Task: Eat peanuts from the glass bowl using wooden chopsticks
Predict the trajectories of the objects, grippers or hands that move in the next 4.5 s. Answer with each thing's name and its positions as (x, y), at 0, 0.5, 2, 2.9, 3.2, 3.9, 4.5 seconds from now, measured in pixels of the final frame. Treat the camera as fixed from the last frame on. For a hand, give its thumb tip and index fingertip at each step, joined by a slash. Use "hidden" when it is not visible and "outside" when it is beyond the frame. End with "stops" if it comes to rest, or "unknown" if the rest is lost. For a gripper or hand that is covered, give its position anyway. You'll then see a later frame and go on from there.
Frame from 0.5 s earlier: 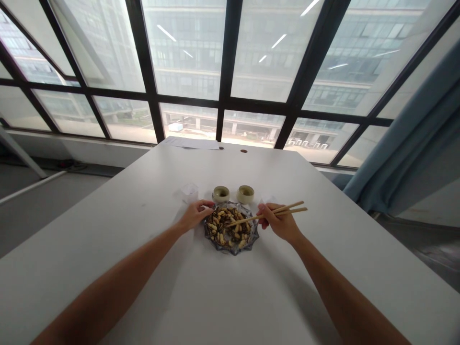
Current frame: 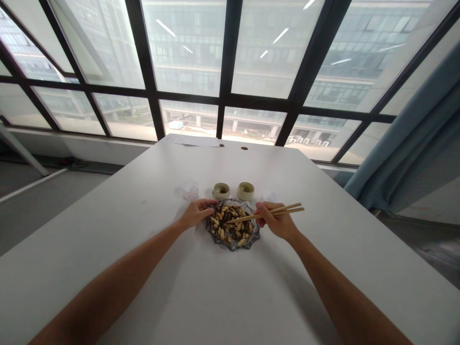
wooden chopsticks: (265, 215) (262, 215) (266, 214) (259, 223) (264, 215) (271, 221) (276, 221)
left hand: (216, 211)/(217, 202) (215, 211)/(216, 202) (216, 213)/(221, 202) (219, 214)/(221, 202) (219, 214)/(221, 202) (216, 205)/(220, 202) (194, 193)/(179, 179)
right hand: (258, 203)/(255, 217) (254, 205)/(251, 217) (259, 203)/(255, 217) (247, 215)/(253, 229) (261, 202)/(255, 215) (281, 209)/(270, 220) (285, 209)/(271, 218)

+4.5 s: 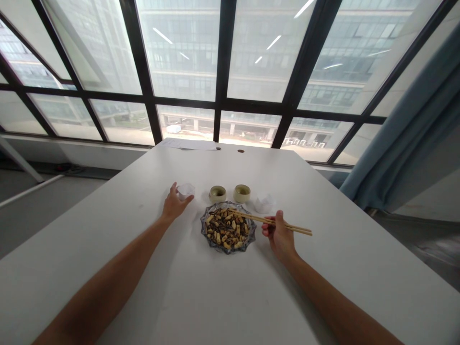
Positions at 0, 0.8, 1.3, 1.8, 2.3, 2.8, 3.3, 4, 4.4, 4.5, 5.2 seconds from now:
wooden chopsticks: (272, 222) (270, 225) (270, 226) (260, 252) (261, 252) (267, 224) (269, 224) (271, 223) (271, 224) (277, 223) (295, 214)
small translucent plastic cup: (185, 192) (191, 194) (192, 195) (194, 195) (194, 197) (195, 196) (192, 194) hidden hidden hidden (192, 194)
left hand: (191, 196)/(176, 183) (193, 200)/(188, 186) (197, 201)/(190, 186) (197, 203)/(191, 188) (198, 203)/(193, 188) (199, 204)/(193, 188) (197, 199)/(185, 186) (220, 199)/(223, 182) (217, 199)/(223, 179) (216, 196)/(218, 177) (242, 202)/(248, 184)
right hand: (280, 210)/(267, 219) (276, 215)/(263, 222) (274, 216)/(262, 222) (247, 260)/(242, 245) (249, 258)/(243, 247) (276, 214)/(263, 222) (277, 213)/(265, 222) (279, 213)/(265, 220) (280, 212)/(266, 220) (285, 211)/(270, 218) (304, 205)/(288, 210)

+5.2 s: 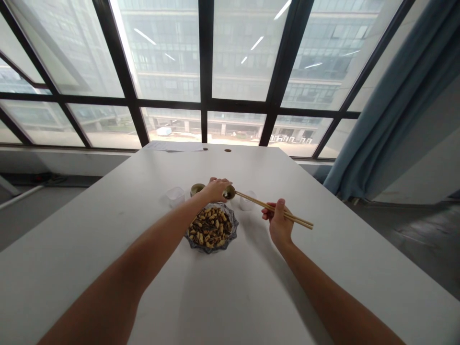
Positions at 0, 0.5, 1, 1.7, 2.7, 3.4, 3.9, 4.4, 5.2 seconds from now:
wooden chopsticks: (274, 209) (255, 210) (265, 213) (247, 219) (253, 218) (235, 242) (233, 239) (232, 240) (234, 234)
left hand: (227, 201)/(232, 183) (228, 202)/(230, 185) (221, 192)/(223, 182) (191, 217)/(181, 223) (191, 217)/(179, 228) stops
right hand: (281, 199)/(268, 205) (249, 205)/(246, 207) (265, 197)/(252, 213) (240, 209)/(239, 219) (245, 206)/(242, 218) (219, 239)/(223, 238) (219, 234)/(220, 236) (218, 235)/(222, 236) (221, 232)/(222, 235)

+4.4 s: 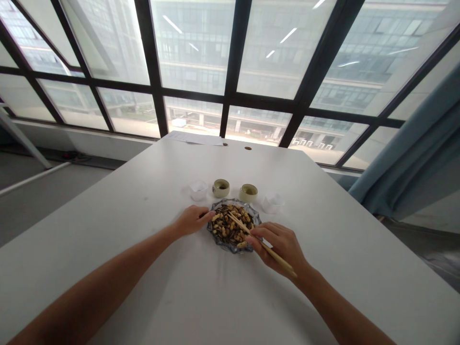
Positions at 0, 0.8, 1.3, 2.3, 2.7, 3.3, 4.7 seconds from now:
wooden chopsticks: (262, 244) (264, 238) (282, 218) (261, 239) (264, 238) (277, 218) (274, 220)
left hand: (213, 213)/(202, 222) (214, 213)/(202, 222) (214, 212)/(202, 222) (213, 213)/(202, 222) (213, 213)/(202, 222) (213, 213)/(202, 222) (203, 196)/(192, 179)
right hand: (248, 237)/(250, 238) (251, 233)/(249, 237) (278, 208)/(274, 218) (251, 237)/(248, 235) (256, 233)/(252, 236) (277, 207)/(270, 216) (280, 210)/(276, 219)

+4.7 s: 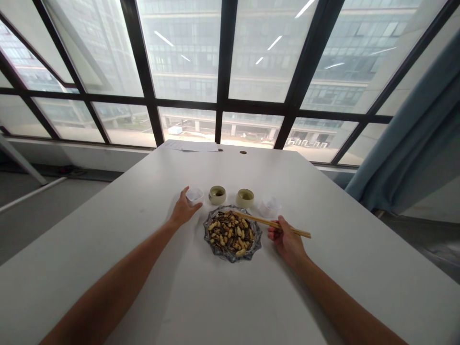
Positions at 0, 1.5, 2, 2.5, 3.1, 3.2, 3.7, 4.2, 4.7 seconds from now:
wooden chopsticks: (272, 224) (272, 223) (275, 222) (292, 212) (293, 216) (293, 217) (285, 219) (292, 235) (270, 233)
left hand: (201, 204)/(189, 187) (216, 198)/(214, 183) (222, 203)/(224, 188) (240, 196)/(236, 182) (247, 207)/(249, 192) (247, 208)/(250, 192) (245, 203)/(247, 189) (238, 195)/(239, 190) (218, 213)/(219, 211)
right hand: (277, 214)/(274, 223) (280, 213)/(274, 222) (283, 213)/(274, 221) (305, 206)/(293, 212) (301, 208)/(289, 213) (299, 210)/(287, 214) (287, 213)/(278, 217) (292, 213)/(284, 235) (262, 227)/(259, 236)

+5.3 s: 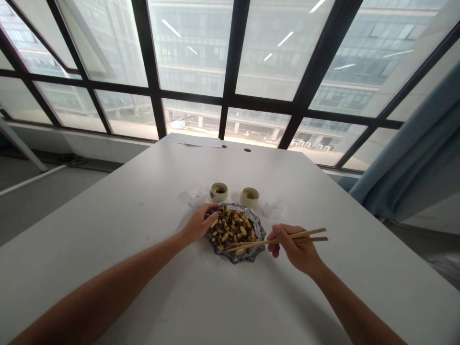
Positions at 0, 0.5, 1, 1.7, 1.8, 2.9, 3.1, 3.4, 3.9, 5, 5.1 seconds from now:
wooden chopsticks: (276, 241) (286, 231) (278, 237) (278, 229) (278, 228) (276, 254) (277, 249) (280, 242) (283, 237) (279, 230) (279, 230)
left hand: (218, 213)/(219, 207) (215, 212)/(222, 206) (218, 214)/(222, 206) (219, 217)/(222, 205) (219, 216)/(221, 206) (215, 213)/(220, 208) (215, 213)/(219, 208) (215, 213)/(220, 208) (215, 213)/(220, 208) (200, 200)/(190, 183) (199, 200)/(192, 183)
right hand: (273, 226)/(268, 243) (282, 221)/(273, 231) (272, 228)/(268, 240) (281, 217)/(271, 226) (284, 216)/(273, 225) (268, 249)/(260, 250) (271, 243)/(264, 249) (279, 232)/(268, 240) (283, 225)/(272, 232) (290, 221)/(278, 229) (290, 220)/(278, 228)

